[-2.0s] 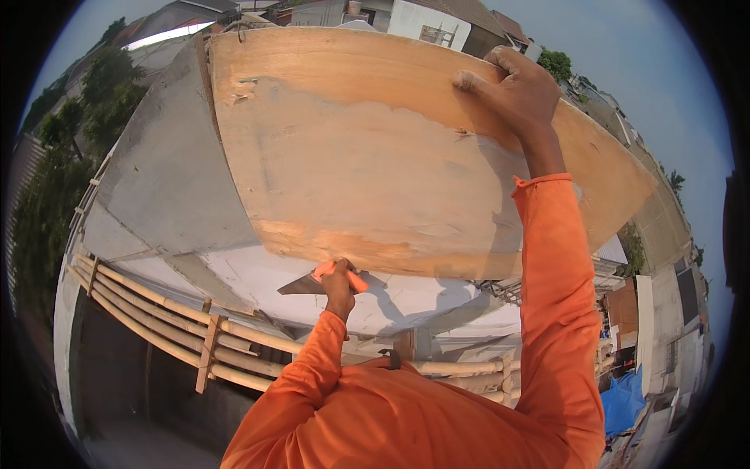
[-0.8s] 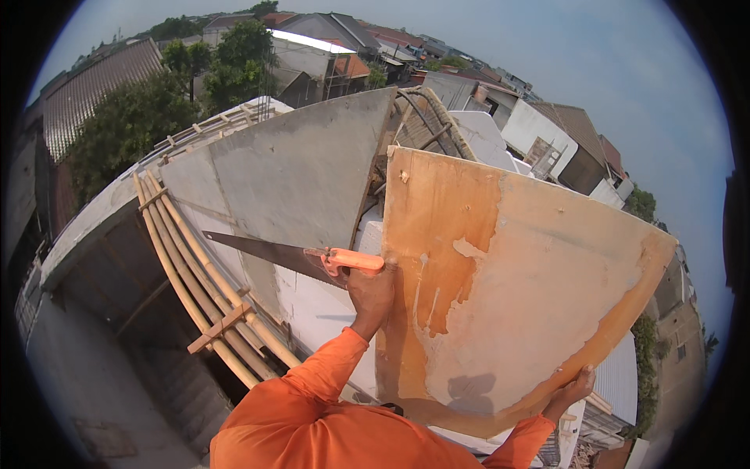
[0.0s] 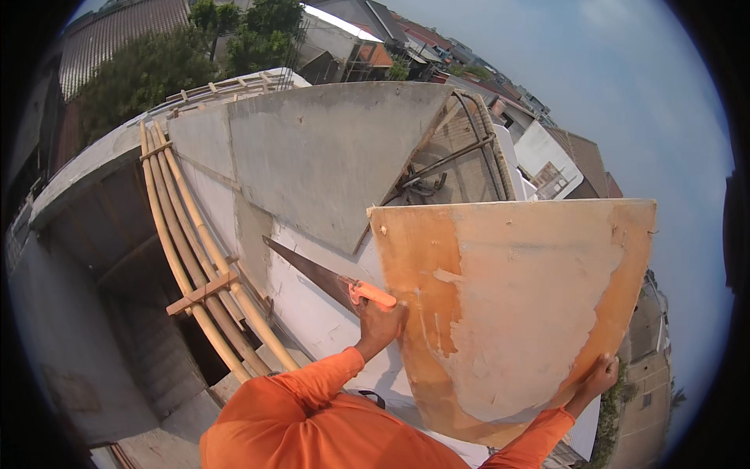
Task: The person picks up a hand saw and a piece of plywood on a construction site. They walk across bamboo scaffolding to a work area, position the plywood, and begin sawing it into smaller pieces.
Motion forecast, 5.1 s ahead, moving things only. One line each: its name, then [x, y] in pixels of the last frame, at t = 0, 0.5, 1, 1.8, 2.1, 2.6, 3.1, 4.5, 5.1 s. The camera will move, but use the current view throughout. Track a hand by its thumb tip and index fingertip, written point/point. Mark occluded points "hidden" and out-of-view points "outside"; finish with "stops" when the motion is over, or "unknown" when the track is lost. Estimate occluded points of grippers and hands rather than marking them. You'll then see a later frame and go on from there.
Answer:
cement-stained plywood sheet: [510, 307] [483, 287] [485, 269] [487, 265] [483, 268] [480, 264] [464, 274] [426, 237] [441, 261]
hand saw with orange handle: [330, 281] [334, 319] [345, 318] [349, 314] [349, 311] [345, 313] [310, 293] [295, 269] [298, 281]
left hand: [403, 303]/[392, 307] [391, 327]/[385, 335] [403, 323]/[396, 325] [405, 324]/[400, 325] [405, 320]/[400, 323] [395, 326]/[384, 326] [362, 312]/[355, 315] [333, 270]/[332, 275] [343, 295]/[341, 300]
right hand: [609, 352]/[602, 363] [589, 297]/[600, 316] [586, 249]/[601, 266] [590, 246]/[606, 264] [592, 247]/[611, 271] [586, 262]/[607, 290] [577, 314]/[580, 343] [526, 271]/[536, 300] [553, 310]/[560, 333]

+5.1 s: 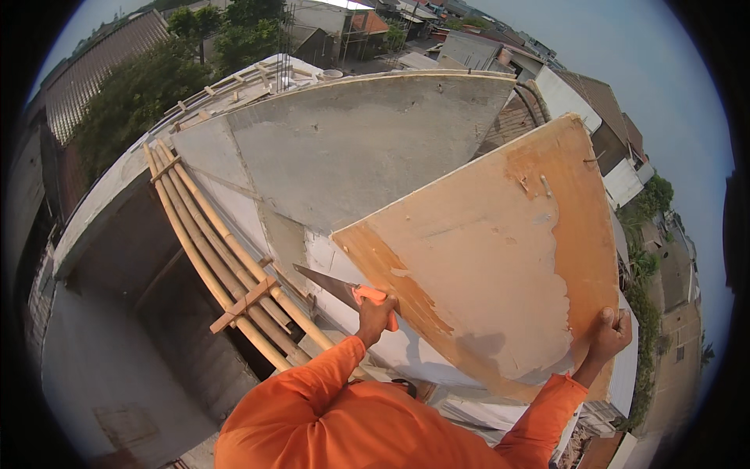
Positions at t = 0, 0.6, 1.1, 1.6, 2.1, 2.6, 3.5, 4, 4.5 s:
cement-stained plywood sheet: [492, 258] [507, 302] [489, 307] [499, 300] [466, 300] [457, 277] [481, 270] [481, 262] [471, 259]
hand saw with orange handle: [343, 291] [379, 325] [379, 327] [379, 325] [368, 322] [338, 304] [354, 293] stops
left hand: [392, 298]/[390, 302] [427, 329]/[424, 334] [418, 328]/[418, 332] [424, 331]/[417, 334] [404, 325]/[401, 325] [376, 301]/[376, 301] [392, 293]/[392, 294] [391, 289]/[392, 290] [384, 291]/[383, 293]
right hand: [606, 309]/[610, 326] [599, 313]/[612, 333] [576, 316]/[592, 335] [590, 306]/[604, 327] [544, 329]/[560, 345] [551, 321]/[557, 341] [576, 306]/[580, 329] [583, 300]/[586, 322] [571, 297]/[577, 320]

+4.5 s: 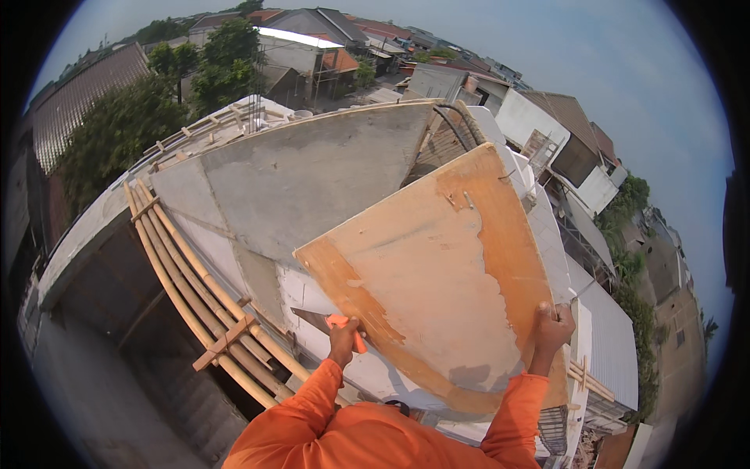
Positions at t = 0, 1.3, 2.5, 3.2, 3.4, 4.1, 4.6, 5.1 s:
cement-stained plywood sheet: [436, 279] [412, 266] [418, 257] [435, 283] [421, 272] [415, 255] [418, 252] [427, 254]
hand saw with orange handle: [323, 322] [302, 308] [312, 306] [325, 306] [321, 304] [306, 305] [255, 318] [332, 166]
left hand: [356, 319]/[355, 320] [335, 300]/[336, 302] [340, 300]/[343, 303] [329, 291]/[328, 291] [326, 290]/[326, 290] [340, 300]/[340, 302] [273, 328]/[266, 329] [310, 295]/[307, 287]
right hand: [540, 301]/[551, 323] [514, 295]/[530, 317] [519, 286]/[536, 311] [511, 279]/[528, 298] [509, 269]/[527, 280] [502, 286]/[532, 278] [503, 283]/[537, 276] [505, 284]/[539, 278]

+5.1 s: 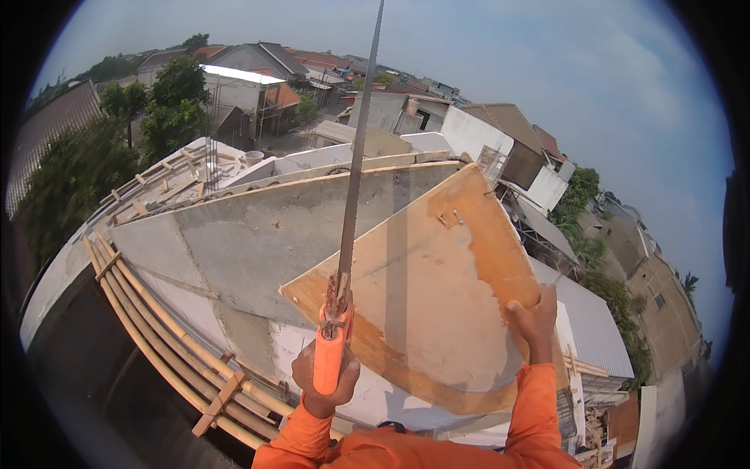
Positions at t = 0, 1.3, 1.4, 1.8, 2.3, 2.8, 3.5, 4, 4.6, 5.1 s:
hand saw with orange handle: [349, 229] [446, 231] [446, 232] [430, 241] [436, 239] [434, 243] [434, 249] [430, 245] [398, 266] [418, 255]
left hand: [352, 358]/[347, 352] [405, 347]/[410, 328] [405, 347]/[409, 328] [396, 359]/[396, 341] [402, 359]/[402, 339] [397, 361]/[397, 341] [390, 370]/[391, 349] [387, 362]/[385, 340] [379, 367]/[376, 347] [377, 371]/[373, 353]

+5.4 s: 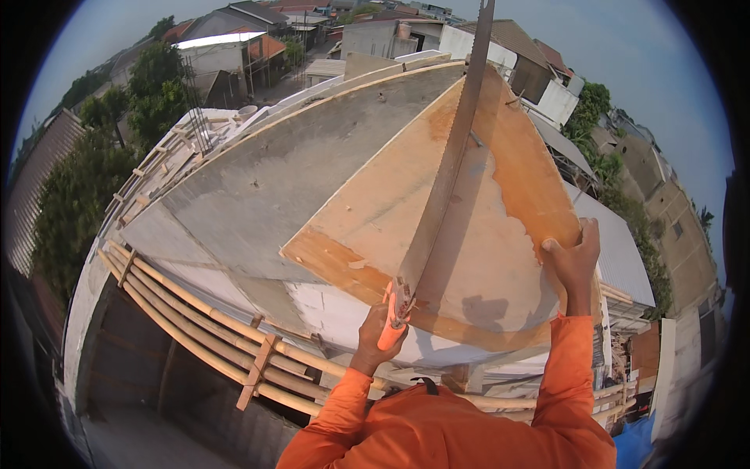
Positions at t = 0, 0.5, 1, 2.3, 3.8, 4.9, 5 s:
cement-stained plywood sheet: [451, 220] [453, 220] [450, 217] [452, 222] [444, 217] [527, 357] [518, 376]
hand saw with orange handle: [443, 188] [432, 200] [434, 236] [405, 275] [366, 367] [312, 398] [314, 395]
left hand: [406, 324]/[397, 303] [399, 355]/[386, 330] [394, 414]/[412, 376] [376, 373]/[369, 373] [352, 423]/[347, 424] [305, 414]/[296, 414] [303, 410]/[295, 409]
right hand: [546, 243]/[569, 227] [544, 244]/[572, 226] [546, 241]/[571, 226] [547, 242]/[571, 227] [549, 239]/[572, 226] [594, 407]/[608, 394] [595, 428]/[608, 419]

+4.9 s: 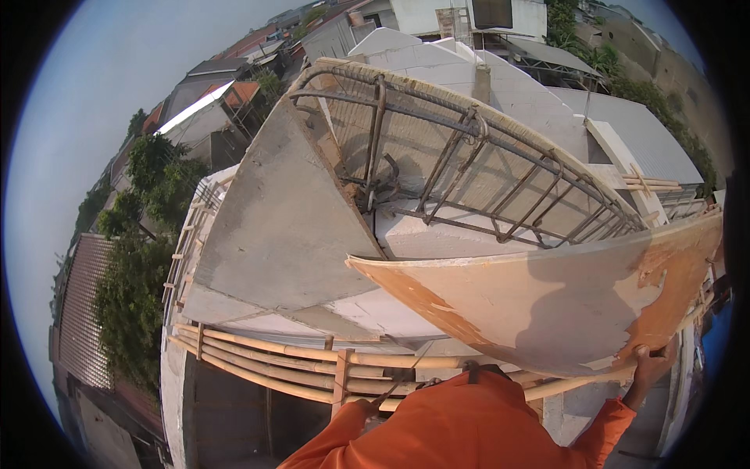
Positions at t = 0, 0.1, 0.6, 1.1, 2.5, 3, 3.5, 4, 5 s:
cement-stained plywood sheet: [562, 305] [563, 326] [652, 377] [642, 423] [658, 383] [641, 350] [612, 348] [586, 348] [566, 360]
hand saw with orange handle: [384, 396] [386, 394] [380, 389] hidden [544, 313] [531, 313] [524, 322] [526, 322] [564, 320]
left hand: [381, 413]/[375, 415] [378, 410]/[372, 411] [380, 393]/[373, 389] [394, 376]/[392, 365] [533, 316]/[532, 308] [519, 319]/[516, 307] [519, 326]/[516, 317] [525, 330]/[522, 322] [562, 317]/[563, 315]
right hand: [646, 348]/[664, 325] [654, 369]/[671, 352] unknown

